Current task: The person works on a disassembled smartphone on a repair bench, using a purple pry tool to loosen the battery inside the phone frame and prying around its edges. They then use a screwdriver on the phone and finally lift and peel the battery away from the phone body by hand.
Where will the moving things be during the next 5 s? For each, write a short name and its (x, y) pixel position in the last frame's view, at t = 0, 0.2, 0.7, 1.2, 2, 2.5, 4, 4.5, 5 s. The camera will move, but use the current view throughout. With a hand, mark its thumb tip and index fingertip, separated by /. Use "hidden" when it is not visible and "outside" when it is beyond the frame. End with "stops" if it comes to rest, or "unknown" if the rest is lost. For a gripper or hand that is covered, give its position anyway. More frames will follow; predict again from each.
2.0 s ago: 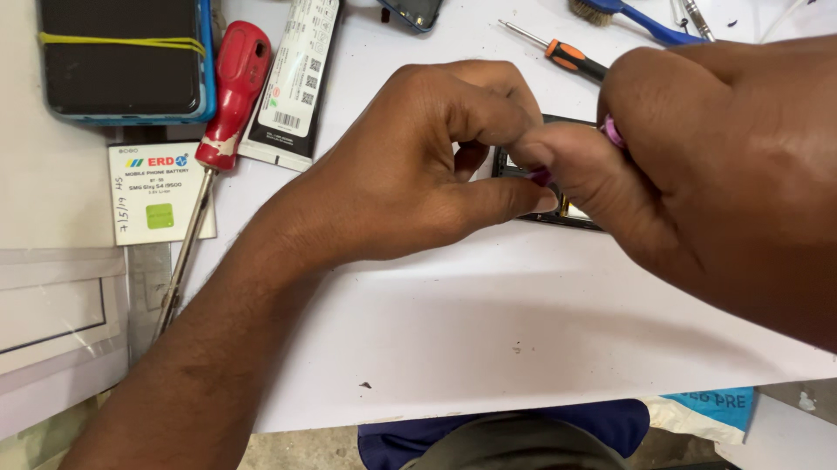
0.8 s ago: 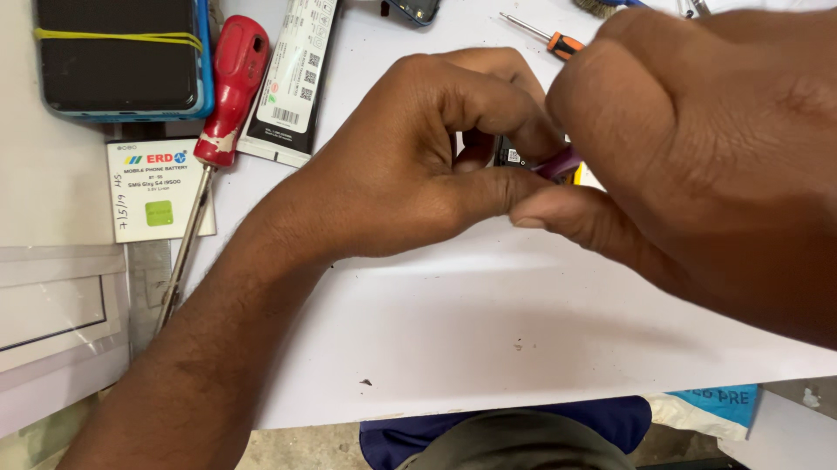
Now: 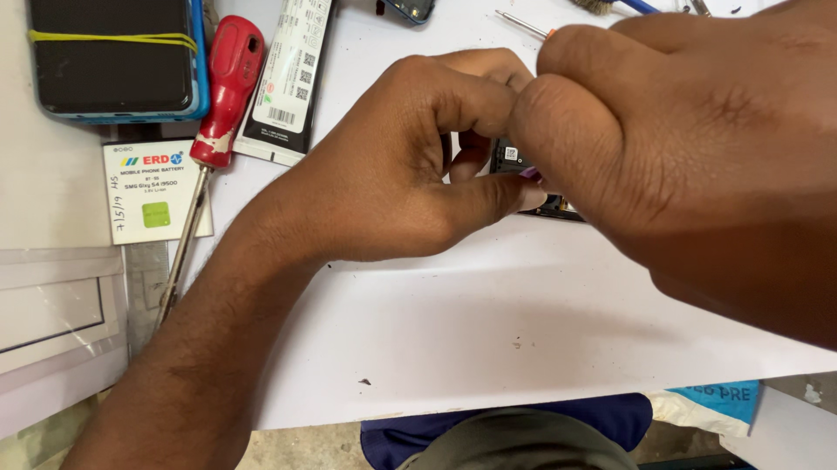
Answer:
opened black smartphone with exposed battery: (562, 202) (558, 206) (549, 204) hidden hidden (555, 205) (600, 173) stops
purple precision screwdriver: (532, 172) hidden hidden hidden hidden hidden (654, 89) (732, 75) (700, 103)
left hand: (526, 205)/(528, 188) (535, 205)/(521, 197) (526, 207)/(532, 173) (504, 207)/(527, 173) (525, 213)/(512, 187) (523, 206)/(513, 186) (498, 165)/(488, 157) (475, 68)/(470, 64) (464, 37)/(468, 33)
right hand: (586, 168)/(546, 100) (575, 163)/(535, 112) (568, 209)/(617, 148) (586, 177)/(559, 150) (577, 173)/(548, 157) (534, 181)/(506, 119) (675, 76)/(685, 49) outside/(762, 60) outside/(766, 5)

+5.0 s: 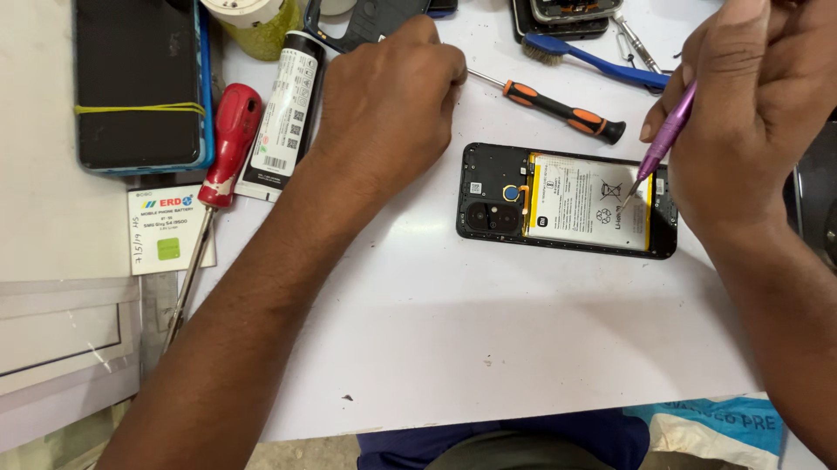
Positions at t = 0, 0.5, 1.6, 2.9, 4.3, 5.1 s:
opened black smartphone with exposed battery: (568, 201) (568, 201) (574, 201) (573, 203) (573, 201) (575, 223)
purple precision screwdriver: (667, 133) (666, 93) (595, 145) (592, 143) (597, 139) (535, 184)
left hand: (448, 82)/(452, 79) (452, 147)/(464, 124) (465, 177)/(467, 154) (471, 195)/(484, 173) (470, 198)/(485, 175) (452, 169)/(459, 130)
right hand: (749, 24)/(717, 46) (730, 81)/(726, 68) (563, 156)/(585, 132) (559, 153)/(583, 133) (583, 139)/(617, 85) (533, 200)/(519, 178)

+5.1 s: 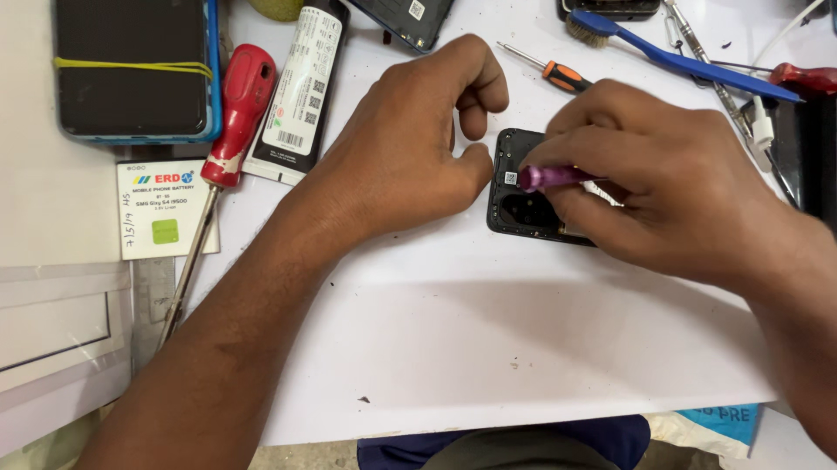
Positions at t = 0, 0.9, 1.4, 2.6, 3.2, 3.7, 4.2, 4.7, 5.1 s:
purple precision screwdriver: (556, 176) (514, 186) (515, 160) (643, 65) (679, 86) (679, 71) (670, 77) (691, 79) (641, 95)
left hand: (469, 155)/(480, 113) (476, 118)/(483, 69) (475, 108)/(475, 59) (487, 98)/(488, 41) (493, 169)/(512, 97) (490, 170)/(513, 93) (487, 173)/(512, 95) (486, 178)/(512, 95) (486, 174)/(514, 88)
right hand: (553, 192)/(540, 168) (550, 190)/(539, 162) (552, 171)/(571, 157) (675, 0)/(633, 29) (683, 59)/(675, 91) (636, 73)/(654, 96) (626, 87)/(649, 90) (683, 64)/(668, 63) (612, 112)/(620, 91)

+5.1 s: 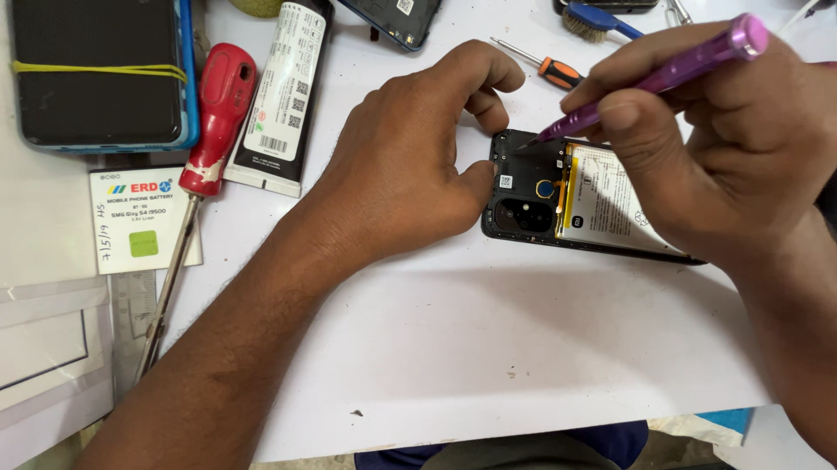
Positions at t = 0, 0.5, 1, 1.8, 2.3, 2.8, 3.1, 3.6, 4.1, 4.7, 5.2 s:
opened black smartphone with exposed battery: (599, 197) (599, 197) (600, 195) (608, 183) (616, 191) (629, 160) (640, 148) (640, 176) (692, 150) (671, 154) (588, 225)
purple precision screwdriver: (641, 91) (625, 93) (622, 99) (718, 234) (706, 254) (709, 214) (749, 192) (742, 129) (827, 76) (821, 199) (645, 298)
left hand: (481, 172)/(508, 83) (486, 170)/(513, 80) (488, 168)/(513, 89) (491, 171)/(521, 74) (466, 170)/(518, 73) (457, 158)/(512, 61) (455, 140)/(504, 40) (457, 107)/outside (452, 111)/(482, 18) (473, 104)/(482, 70) (491, 121)/(494, 96)
right hand: (611, 110)/(618, 87) (584, 104)/(600, 87) (610, 119)/(592, 63) (648, 244)/(657, 140) (654, 263)/(654, 159) (686, 206)/(700, 151) (689, 184)/(702, 158) (687, 155)/(687, 179) (726, 113)/(704, 135) (704, 190)/(708, 157) (647, 296)/(617, 238)

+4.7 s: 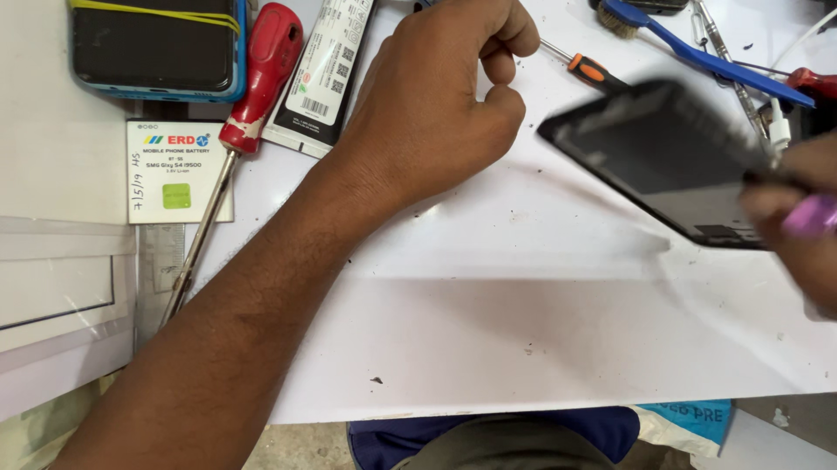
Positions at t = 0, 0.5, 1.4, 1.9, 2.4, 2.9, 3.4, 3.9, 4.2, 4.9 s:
opened black smartphone with exposed battery: (674, 163) (596, 223) stops
purple precision screwdriver: (811, 215) (643, 299) (662, 276) (568, 184) (536, 179) (563, 44) (605, 36) (659, 98) (641, 254) (643, 179)
orange and black screwdriver: (599, 76) (599, 76) (599, 76) (599, 76) (599, 76) (585, 68) (572, 61) (656, 65) stops
left hand: (495, 95)/(509, 61) (510, 115)/(515, 90) (518, 138)/(509, 135) (516, 35)/(497, 36) (517, 43)/(500, 46) (505, 20)/(496, 12) (480, 4)/(470, 25) (457, 46)/(455, 31) (453, 55)/(453, 42) (458, 57)/(476, 9)
right hand: (702, 201)/(706, 170) (644, 298)/(620, 239) (620, 268)/(617, 207) (584, 180)/(553, 158) (557, 189)/(561, 162) (566, 68)/(561, 56) (591, 59)/(599, 34) (633, 110)/(646, 71) (593, 298)/(591, 169) (608, 197)/(637, 115)

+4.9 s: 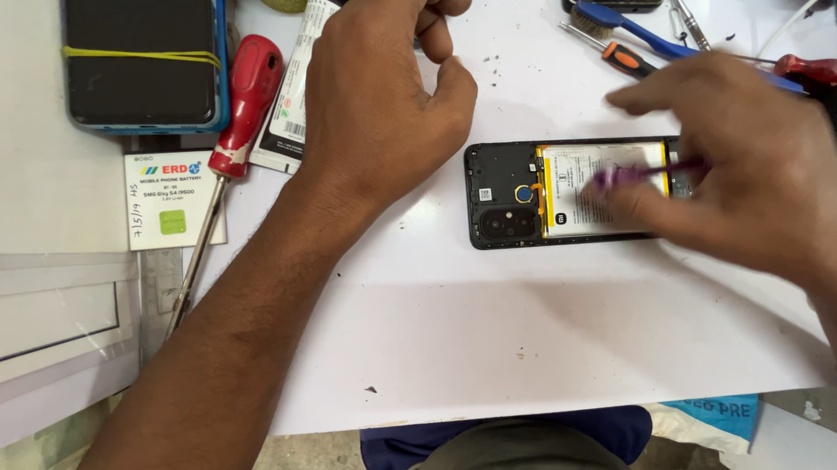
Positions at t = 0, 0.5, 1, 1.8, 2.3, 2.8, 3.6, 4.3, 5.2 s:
opened black smartphone with exposed battery: (582, 193) (582, 193) (573, 196) (553, 208) (550, 224) (542, 176) (493, 214) (482, 223) (512, 241)
purple precision screwdriver: (641, 174) (705, 41) (643, 89) (625, 97) (703, 204) stops
orange and black screwdriver: (630, 61) (630, 61) (630, 61) (630, 61) (630, 61) (630, 61) (630, 61) (704, 100) outside
left hand: (443, 67)/(455, 20) (483, 142)/(489, 67) (499, 270)/(538, 112) (466, 265)/(504, 142) (470, 261)/(526, 153) (499, 146)/(477, 63) (489, 210)/(498, 162) (497, 196)/(494, 162) (534, 237)/(525, 188)
right hand: (605, 194)/(630, 110) (660, 56)/(664, 47) (624, 122)/(614, 77) (602, 145)/(594, 112) (565, 200)/(548, 159) (581, 161)/(564, 144) (603, 152)/(612, 114) (644, 203)/(634, 140) outside/(783, 129)

